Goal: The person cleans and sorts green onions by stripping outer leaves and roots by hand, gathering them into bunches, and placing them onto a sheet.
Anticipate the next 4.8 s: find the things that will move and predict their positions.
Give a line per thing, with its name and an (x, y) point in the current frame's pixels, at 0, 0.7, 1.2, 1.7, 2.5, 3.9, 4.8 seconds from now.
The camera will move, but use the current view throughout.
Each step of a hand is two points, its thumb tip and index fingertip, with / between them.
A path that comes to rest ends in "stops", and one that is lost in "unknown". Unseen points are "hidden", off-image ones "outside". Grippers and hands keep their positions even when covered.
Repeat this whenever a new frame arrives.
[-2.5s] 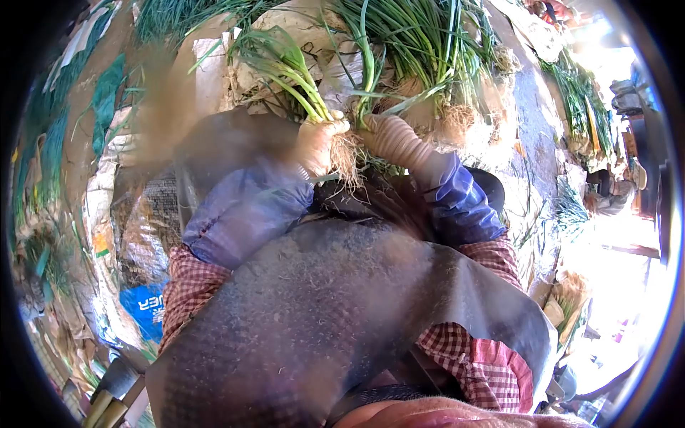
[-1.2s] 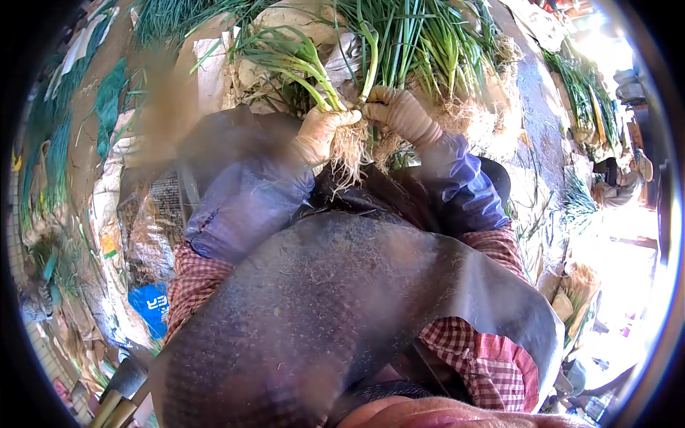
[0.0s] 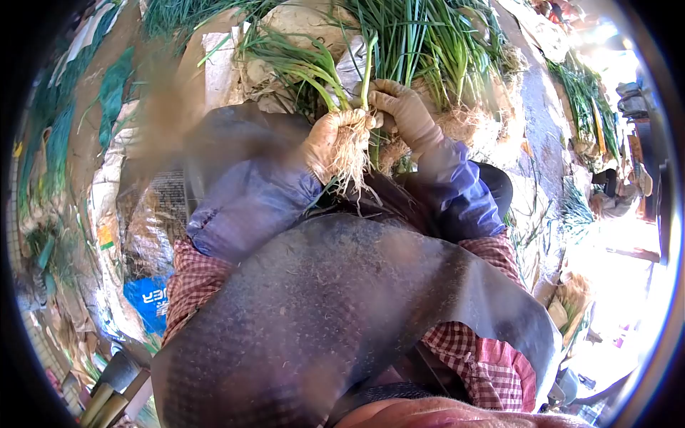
bunch of green onions: (330, 96) (317, 84) (295, 73) (323, 69) (319, 94) (350, 106) (330, 99)
handful of green onion stalks: (391, 45) (401, 65) (492, 37) hidden hidden hidden hidden
left hand: (357, 113)/(368, 114) (354, 120)/(341, 105) (321, 95)/(313, 81) (353, 93)/(358, 72) (357, 121)/(354, 108) (385, 134)/(387, 125) (364, 122)/(370, 120)
right hand: (370, 94)/(363, 95) (392, 122)/(411, 127) (494, 56)/(500, 55) (396, 157)/(391, 152) (435, 79)/(433, 59) (388, 144)/(399, 148) (366, 111)/(365, 103)

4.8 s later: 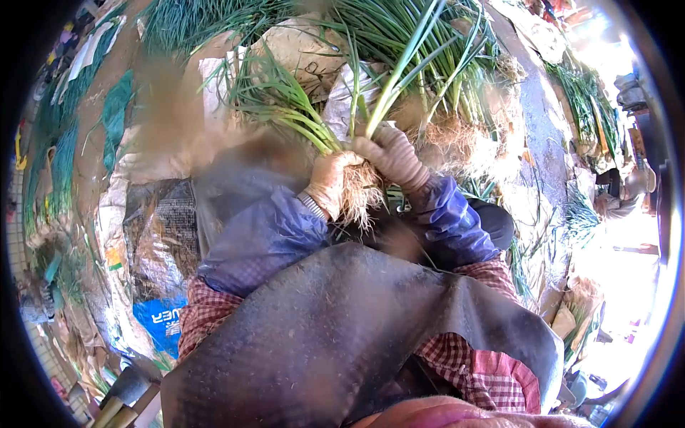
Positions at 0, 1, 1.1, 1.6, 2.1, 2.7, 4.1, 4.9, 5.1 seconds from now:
bunch of green onions: (321, 134) (342, 145) (344, 146) (351, 148) (355, 145) (351, 154) (347, 135) (353, 143) (353, 144)
single green onion: hidden hidden hidden hidden hidden hidden (463, 67) (445, 109) (432, 115)
left hand: (356, 156)/(362, 153) (374, 161)/(378, 159) (377, 173)/(381, 170) (375, 176)/(382, 175) (365, 179)/(382, 173) (380, 185)/(393, 170) (373, 182)/(376, 174) (384, 174)/(388, 164) (381, 177)/(387, 168)
right hand: (357, 145)/(356, 135) (406, 96)/(395, 105) (396, 99)/(383, 110) (395, 113)/(386, 131) (428, 100)/(409, 94) (379, 130)/(369, 134) (438, 108)/(447, 107) (418, 128)/(411, 125) (445, 110)/(440, 108)

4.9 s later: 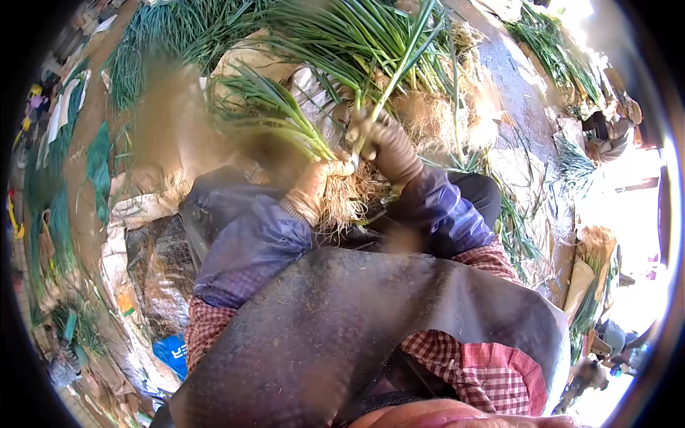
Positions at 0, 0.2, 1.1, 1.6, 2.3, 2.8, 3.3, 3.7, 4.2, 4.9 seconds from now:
bunch of green onions: (310, 144) (313, 146) (318, 149) (318, 147) (291, 144) (298, 138) (319, 142) (320, 139) (312, 139) (318, 146)
handful of loose onion leaves: hidden hidden hidden hidden (344, 101) (408, 124) hidden hidden hidden hidden
single green onion: (391, 88) (383, 98) (384, 108) hidden hidden hidden hidden hidden hidden hidden
left hand: (348, 167)/(350, 157) (347, 171)/(352, 161) (352, 174)/(357, 166) (358, 168)/(361, 163) (329, 159)/(329, 145) (322, 151)/(349, 172) (324, 157)/(343, 159) (328, 156)/(339, 158) (313, 153)/(327, 157) (322, 153)/(333, 157)
right hand: (368, 114)/(361, 113) (394, 89)/(390, 89) (366, 125)/(353, 136) (358, 138)/(370, 143) (384, 126)/(380, 120) (492, 172)/(495, 171) (440, 192)/(441, 188) (468, 233)/(470, 226) (480, 270)/(489, 259) (487, 287)/(488, 310)

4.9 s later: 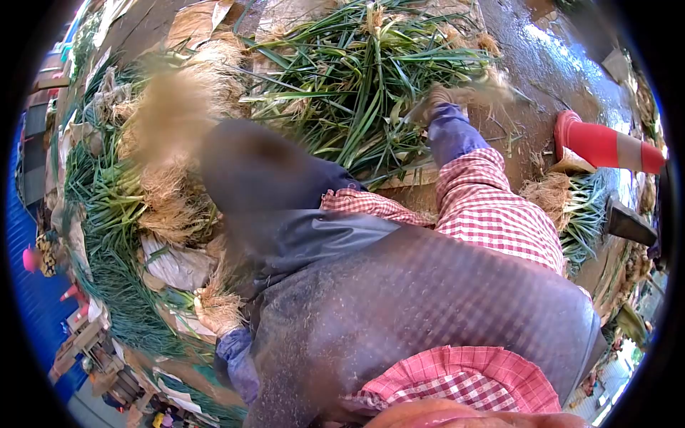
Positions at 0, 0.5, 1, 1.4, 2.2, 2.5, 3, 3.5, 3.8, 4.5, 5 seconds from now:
bunch of green onions: (190, 305) (184, 301) (171, 310) (175, 321) (174, 320) (172, 322) (178, 315) (180, 321) (183, 311) (185, 310) (184, 317)
left hand: (197, 299)/(200, 289) (190, 299)/(193, 288) (182, 304)/(179, 293) (190, 315)/(185, 309) (186, 316)/(176, 304) (188, 315)/(179, 308) (189, 307)/(185, 298) (189, 317)/(184, 307) (195, 306)/(188, 293) (200, 305)/(191, 293) (196, 312)/(191, 304)
right hand: (435, 82)/(469, 94) (465, 147)/(472, 133) (219, 47)/(205, 29) (134, 218)/(121, 220) (179, 261)/(180, 254) (155, 209)/(161, 199) (175, 287)/(178, 276) (153, 213)/(143, 197) (156, 280)/(165, 280) (143, 254)/(148, 248) (144, 287)/(151, 286)

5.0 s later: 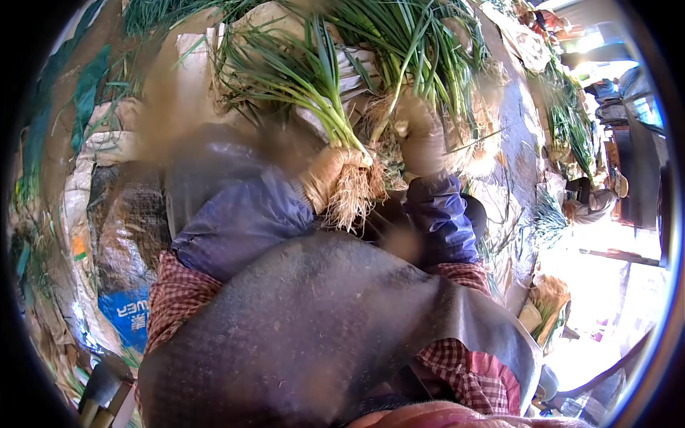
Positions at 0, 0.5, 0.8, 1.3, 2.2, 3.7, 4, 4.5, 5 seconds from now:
bunch of green onions: (337, 123) (336, 127) (335, 121) (354, 121) (333, 118) (340, 121) (349, 132) (338, 125) (332, 120)
stripped onion leaf: hidden hidden hidden hidden hidden hidden (408, 74) (461, 79) (534, 160)
left hand: (365, 162)/(375, 156) (360, 161)/(371, 160) (353, 156)/(365, 152) (370, 162)/(378, 147) (365, 152)/(371, 139) (361, 168)/(371, 148) (367, 177)/(374, 159) (366, 165)/(370, 154) (359, 154)/(369, 144)
right hand: (418, 102)/(405, 104) (375, 174)/(371, 192) (412, 196)/(398, 156) (421, 142)/(431, 150) (478, 131)/(473, 123) (382, 208)/(387, 201) (396, 110)/(396, 113) (413, 122)/(413, 117) (544, 168)/(544, 147)

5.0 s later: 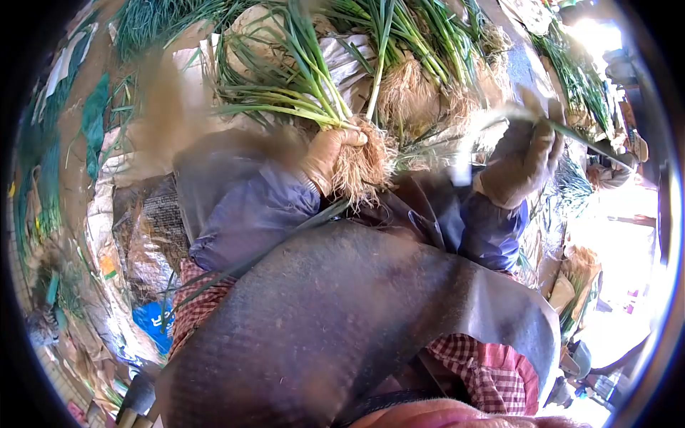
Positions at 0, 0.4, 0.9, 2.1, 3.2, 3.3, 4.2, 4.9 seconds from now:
bunch of green onions: (330, 109) (339, 107) (345, 107) (351, 111) (349, 111) (350, 111) (347, 117) (346, 121)
left hand: (362, 139)/(371, 128) (367, 145)/(376, 140) (366, 146)/(377, 125) (365, 151)/(386, 136) (357, 147)/(378, 145) (356, 145)/(377, 142) (366, 156)/(369, 133) (368, 159)/(376, 130)
right hand: (553, 129)/(550, 105) (367, 131)/(361, 128) (452, 74)/(458, 68) (417, 89)/(415, 76) (389, 102)/(376, 110) (393, 87)/(373, 89) (389, 164)/(391, 160) (411, 106)/(406, 114)

